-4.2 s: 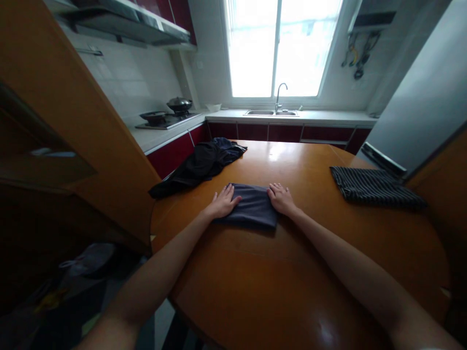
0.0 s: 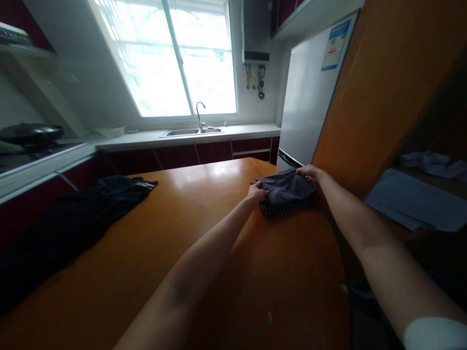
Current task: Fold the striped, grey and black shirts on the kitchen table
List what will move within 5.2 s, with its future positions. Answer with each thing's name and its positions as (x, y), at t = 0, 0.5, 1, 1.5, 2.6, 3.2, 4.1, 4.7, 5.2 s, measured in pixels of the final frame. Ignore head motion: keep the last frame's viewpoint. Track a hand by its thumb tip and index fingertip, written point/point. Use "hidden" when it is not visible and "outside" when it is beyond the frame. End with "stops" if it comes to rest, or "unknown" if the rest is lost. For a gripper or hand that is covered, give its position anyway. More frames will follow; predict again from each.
folded grey shirt: (286, 186) (284, 191) (285, 195) stops
left hand: (272, 191)/(260, 181) (269, 199)/(264, 185) (287, 194)/(278, 185) (260, 185)/(253, 182) (186, 228)/(189, 219) (180, 255)/(184, 238) (117, 244)/(114, 232) (115, 232)/(109, 227) (115, 236)/(106, 225)
right hand: (294, 174)/(297, 173) (296, 179)/(296, 179) (280, 180)/(281, 175) (293, 176)/(294, 175) (260, 204)/(262, 196) (189, 257)/(189, 240) (198, 250)/(198, 236) unknown

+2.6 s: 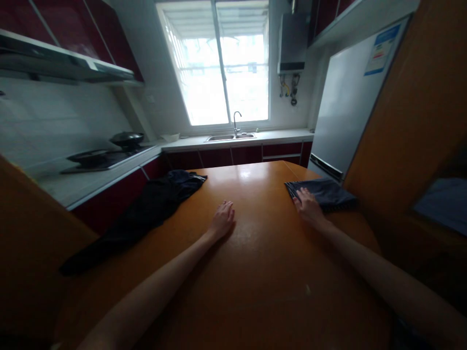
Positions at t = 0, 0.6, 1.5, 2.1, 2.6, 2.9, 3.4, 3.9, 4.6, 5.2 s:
black polo shirt: (150, 206) (150, 206) (150, 206) (150, 206) (150, 206) (151, 207) (154, 206) (159, 207) (191, 215) (195, 213)
left hand: (233, 210)/(234, 204) (229, 229)/(230, 218) (186, 214)/(184, 206) (183, 206)/(178, 203) (183, 209)/(178, 201) (184, 208)/(176, 200) (192, 206)/(185, 194) (202, 205)/(199, 189) (244, 230)/(248, 231) (157, 219)/(153, 214)
right hand: (295, 199)/(297, 192) (235, 232)/(234, 221) (241, 229)/(240, 219) unknown

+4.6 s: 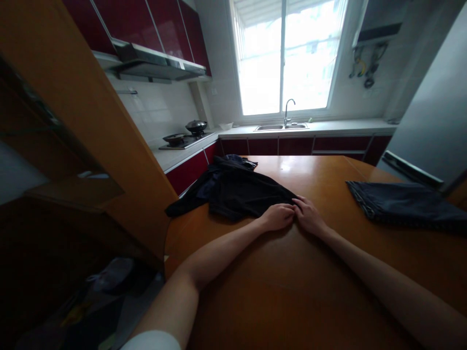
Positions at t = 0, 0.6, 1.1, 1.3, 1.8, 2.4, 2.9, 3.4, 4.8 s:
black polo shirt: (244, 192) (246, 191) (250, 193) (239, 190) (226, 184) (213, 189) (223, 191) (250, 209) (283, 211)
left hand: (294, 217)/(298, 219) (218, 190)/(215, 185) (243, 185)/(240, 175) (281, 215)/(286, 186) (208, 160)/(213, 155) (243, 202)/(243, 195) (242, 182)/(242, 174) (259, 207)/(260, 203) (235, 198)/(242, 193)
right hand: (295, 205)/(291, 199) (294, 208)/(292, 203) (298, 202)/(294, 202) (293, 203)/(287, 197) (286, 211)/(282, 211) (285, 213)/(282, 214) (285, 212)/(282, 213) (282, 221)/(278, 199) (352, 207)/(345, 204)

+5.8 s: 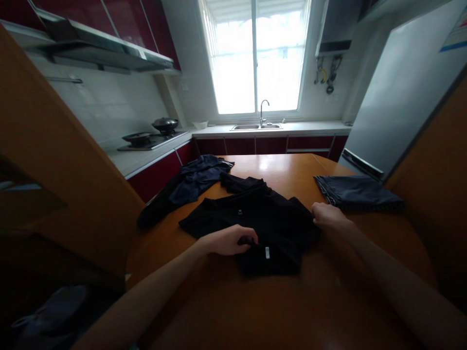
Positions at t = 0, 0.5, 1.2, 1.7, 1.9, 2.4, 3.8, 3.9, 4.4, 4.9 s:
black polo shirt: (255, 219) (255, 247) (256, 240) (255, 241) (254, 252) (258, 260) (251, 239) (253, 240) (266, 231) (266, 236)
left hand: (249, 250)/(258, 246) (233, 209)/(238, 205) (224, 209)/(224, 202) (217, 211)/(218, 210) (203, 226)/(202, 224) (273, 204)/(269, 202) (218, 166)/(215, 162) (220, 166)/(218, 162) (229, 163)/(229, 160) (261, 178)/(261, 172)
right hand: (318, 221)/(314, 219) (291, 216)/(291, 216) (333, 207)/(330, 204) (302, 218)/(296, 221) (311, 232)/(306, 234) (282, 196)/(283, 198) (280, 156)/(284, 156) (283, 158)/(287, 157) (296, 153)/(298, 152) (270, 173)/(272, 167)

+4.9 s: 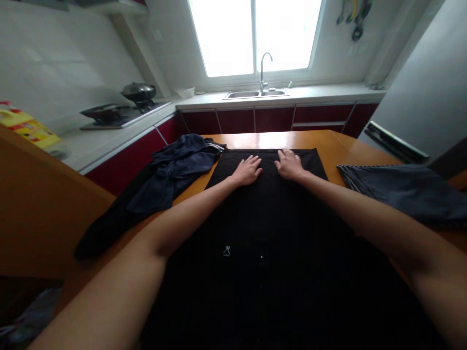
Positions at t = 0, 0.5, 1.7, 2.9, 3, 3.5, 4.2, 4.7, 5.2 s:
black polo shirt: (269, 243) (269, 243) (263, 229) (283, 254) stops
left hand: (261, 169)/(262, 160) (238, 160)/(235, 155) outside (276, 274)/(275, 243) (261, 272)/(259, 241) outside/(287, 340) (253, 220)/(251, 199) (268, 187)/(267, 175) (278, 172)/(276, 163)
right hand: (274, 162)/(276, 152) (301, 156)/(305, 150) (369, 253)/(373, 252) (300, 280)/(299, 245) (321, 276)/(320, 243) outside/(323, 317) (296, 225)/(297, 205) (287, 182)/(286, 171) (276, 167)/(275, 158)

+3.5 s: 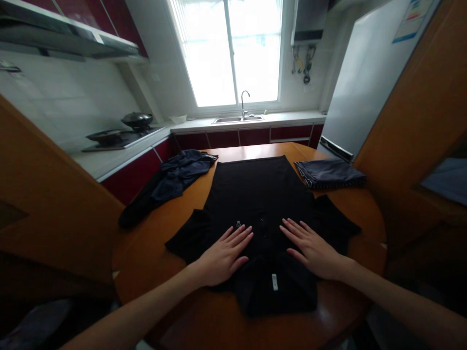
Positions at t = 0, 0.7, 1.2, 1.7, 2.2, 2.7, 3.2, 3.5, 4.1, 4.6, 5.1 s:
left hand: (249, 261)/(257, 236) (240, 196)/(238, 186) (249, 178)/(249, 172) (256, 169)/(255, 164) (254, 176)/(252, 168) (246, 188)/(245, 178) (260, 225)/(258, 204) (248, 228)/(248, 207) (245, 228)/(244, 207) (240, 217)/(236, 201) (240, 217)/(236, 202)
right hand: (287, 252)/(277, 229) (267, 196)/(268, 186) (262, 175)/(262, 169) (255, 167)/(254, 162) (253, 169)/(252, 163) (258, 178)/(256, 172) (257, 216)/(252, 204) stops

